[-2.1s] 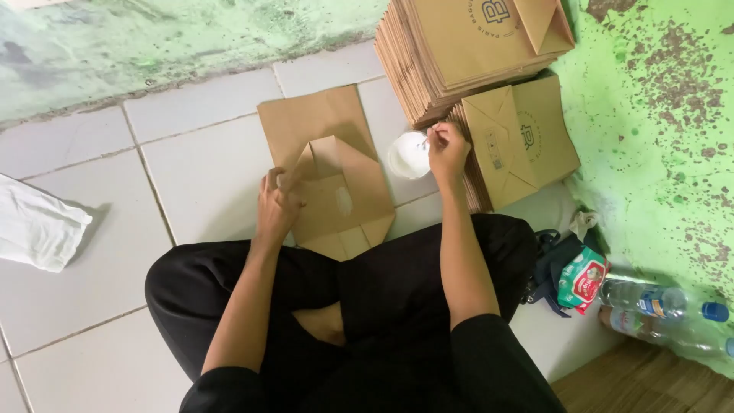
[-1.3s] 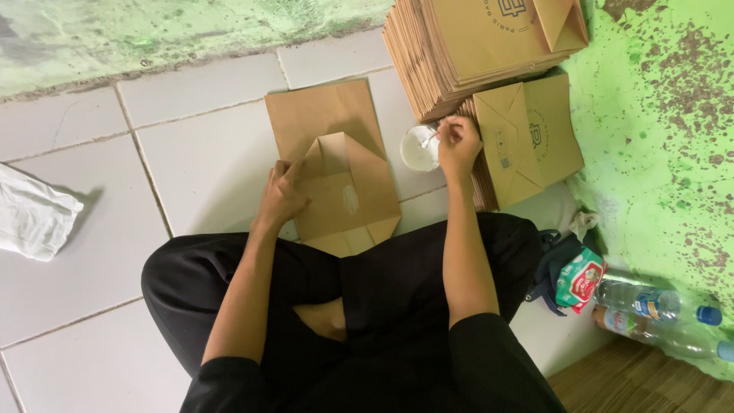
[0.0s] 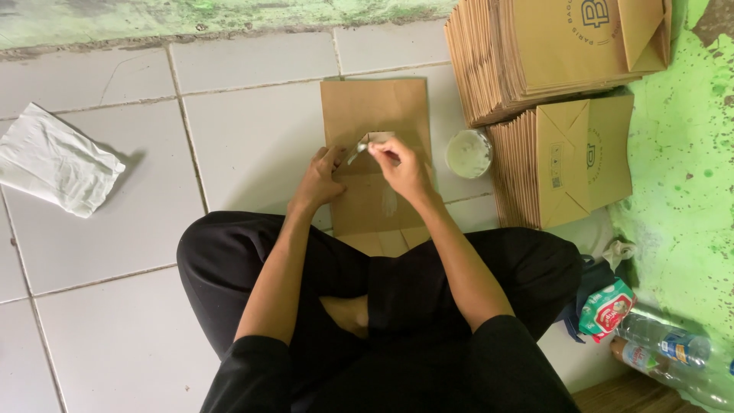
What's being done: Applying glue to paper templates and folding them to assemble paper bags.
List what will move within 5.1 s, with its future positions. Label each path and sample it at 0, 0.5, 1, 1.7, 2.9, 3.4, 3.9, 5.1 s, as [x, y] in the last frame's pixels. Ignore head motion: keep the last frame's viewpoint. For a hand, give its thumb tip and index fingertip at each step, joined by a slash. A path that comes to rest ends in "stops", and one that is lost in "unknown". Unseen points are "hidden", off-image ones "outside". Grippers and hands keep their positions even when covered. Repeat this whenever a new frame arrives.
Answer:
small glue applicator stick: [369, 146] [390, 135] [382, 136] [391, 136] [359, 160] [372, 143] [419, 144] [426, 148]
right hand: [373, 149]/[378, 149] [393, 136]/[399, 137] [384, 141]/[387, 140] [400, 133]/[406, 137] [355, 163]/[361, 164] [371, 145]/[375, 147] [426, 139]/[430, 139] [433, 137]/[440, 139]

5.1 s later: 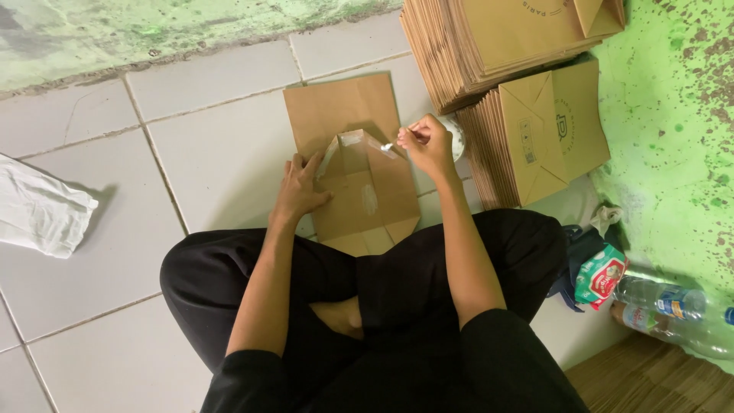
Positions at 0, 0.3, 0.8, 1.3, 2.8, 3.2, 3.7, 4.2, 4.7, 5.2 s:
brown paper bag: [351, 161] [351, 162] [351, 161] [348, 151] [343, 119] stops
small glue applicator stick: [396, 142] [382, 134] [384, 136] [425, 128] [446, 135] [393, 191] [380, 201] [380, 197] [386, 194] [455, 134]
left hand: [330, 198]/[321, 156] [329, 199]/[321, 156] [330, 202]/[320, 156] [331, 208]/[309, 139] [362, 222]/[366, 180] [362, 222]/[368, 176] [360, 222]/[369, 177] [359, 224]/[367, 178] [356, 224]/[367, 178] [352, 229]/[369, 181]
right hand: [401, 130]/[409, 131] [389, 120]/[398, 122] [389, 122]/[398, 124] [433, 113]/[441, 116] [459, 122]/[467, 123] [392, 186]/[400, 183] [379, 195]/[389, 198] [380, 192]/[390, 192] [384, 188]/[393, 191] [460, 132]/[465, 133]

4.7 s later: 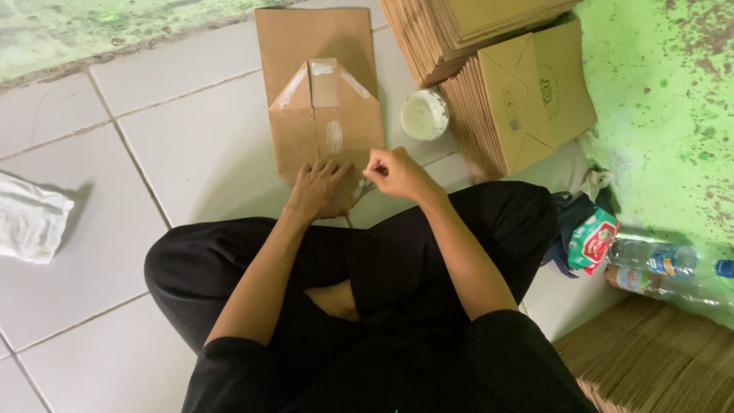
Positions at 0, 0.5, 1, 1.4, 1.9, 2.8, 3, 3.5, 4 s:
small glue applicator stick: [369, 179] [436, 112] [430, 114] [427, 116] [386, 133] [315, 167] [317, 172] [313, 171] [312, 170]
left hand: [343, 212]/[351, 164] [340, 217]/[353, 167] [338, 202]/[345, 169] [323, 193]/[311, 166] [319, 196]/[298, 164] [297, 185]/[305, 171] [290, 183]/[305, 170] [291, 179]/[302, 166] [289, 176]/[302, 165]
right hand: [367, 173]/[376, 175] [441, 109]/[446, 110] [432, 111]/[436, 111] [428, 112]/[433, 111] [399, 118]/[405, 116] [320, 162]/[323, 157] [322, 164]/[324, 160] [318, 167]/[319, 162] [319, 167]/[321, 165]

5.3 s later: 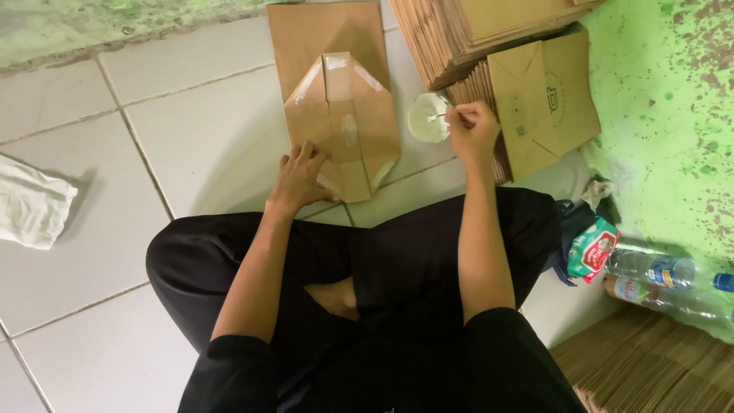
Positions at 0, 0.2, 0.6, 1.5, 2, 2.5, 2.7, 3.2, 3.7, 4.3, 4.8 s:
small glue applicator stick: [442, 115] [436, 117] [440, 118] [436, 117] [358, 188] [354, 187] [368, 187] [376, 177] [369, 179] [381, 178] [355, 179]
right hand: [449, 111]/[457, 111] [439, 115]/[445, 112] [444, 113]/[448, 112] [450, 110]/[456, 110] [362, 186]/[364, 182] [357, 184]/[358, 184] [370, 182]/[371, 183] [376, 168]/[378, 166] [370, 169]/[374, 166] [380, 169]/[385, 168] [359, 172]/[361, 170]

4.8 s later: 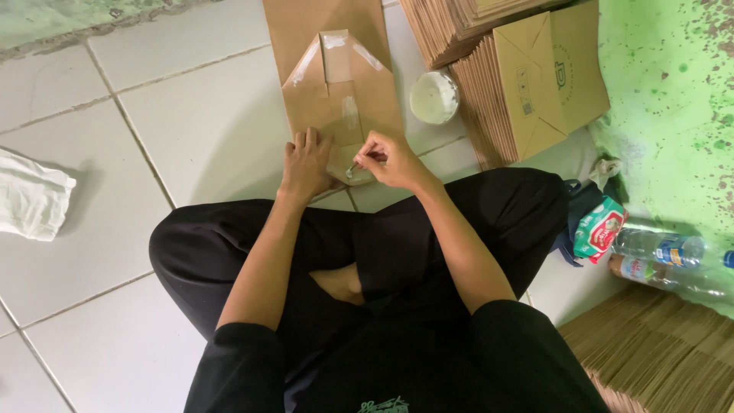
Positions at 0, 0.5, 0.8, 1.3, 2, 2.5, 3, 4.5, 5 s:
brown paper bag: [337, 78] [338, 78] [337, 78] [338, 78] [337, 76] [338, 78] [332, 87] [337, 95] [338, 95]
small glue applicator stick: [356, 165] [356, 160] [359, 171] [438, 99] hidden hidden [441, 115] stops
left hand: [336, 187]/[328, 142] [333, 187]/[328, 141] [333, 188]/[329, 140] [326, 187]/[329, 144] [289, 127]/[298, 113] [295, 132]/[291, 91] [295, 135]/[309, 114] [325, 140]/[306, 124] [323, 135]/[325, 138]
right hand: [359, 158]/[361, 156] [356, 152]/[362, 150] [359, 165]/[363, 164] [445, 96]/[457, 98] [432, 92]/[414, 74] [376, 60]/[370, 35] [347, 120]/[325, 107] [366, 131]/[344, 130] [364, 130]/[367, 139]

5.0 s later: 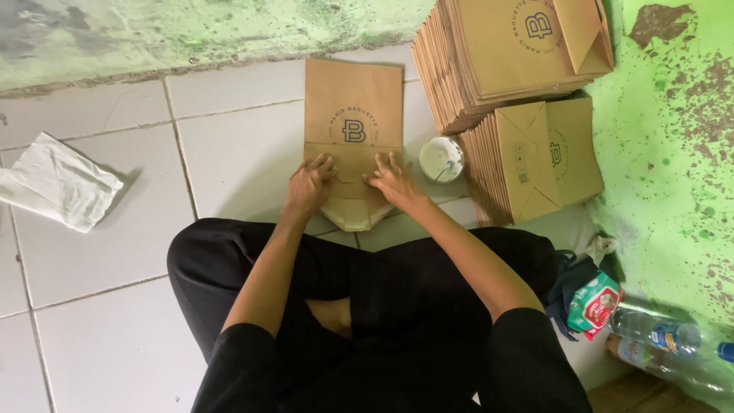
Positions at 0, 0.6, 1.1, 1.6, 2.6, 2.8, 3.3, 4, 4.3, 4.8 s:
small glue applicator stick: [443, 171] [443, 171] [439, 172] [452, 156] [371, 178] [364, 180] [364, 181] [394, 163] [437, 155] [437, 152]
left hand: [334, 174]/[336, 177] [336, 192]/[344, 181] [339, 231]/[348, 176] [340, 233]/[349, 177] [341, 231]/[348, 179] [341, 232]/[347, 179] [342, 230]/[347, 177] [344, 228]/[346, 179] [340, 211]/[345, 178] [341, 187]/[344, 171]
right hand: [371, 174]/[374, 184] [378, 177]/[373, 183] [447, 198]/[441, 177] [444, 161]/[445, 161] [372, 172]/[376, 170] [365, 176]/[370, 175] [365, 177]/[369, 176] [396, 154]/[404, 155] [444, 149]/[447, 144] [383, 187]/[382, 192]

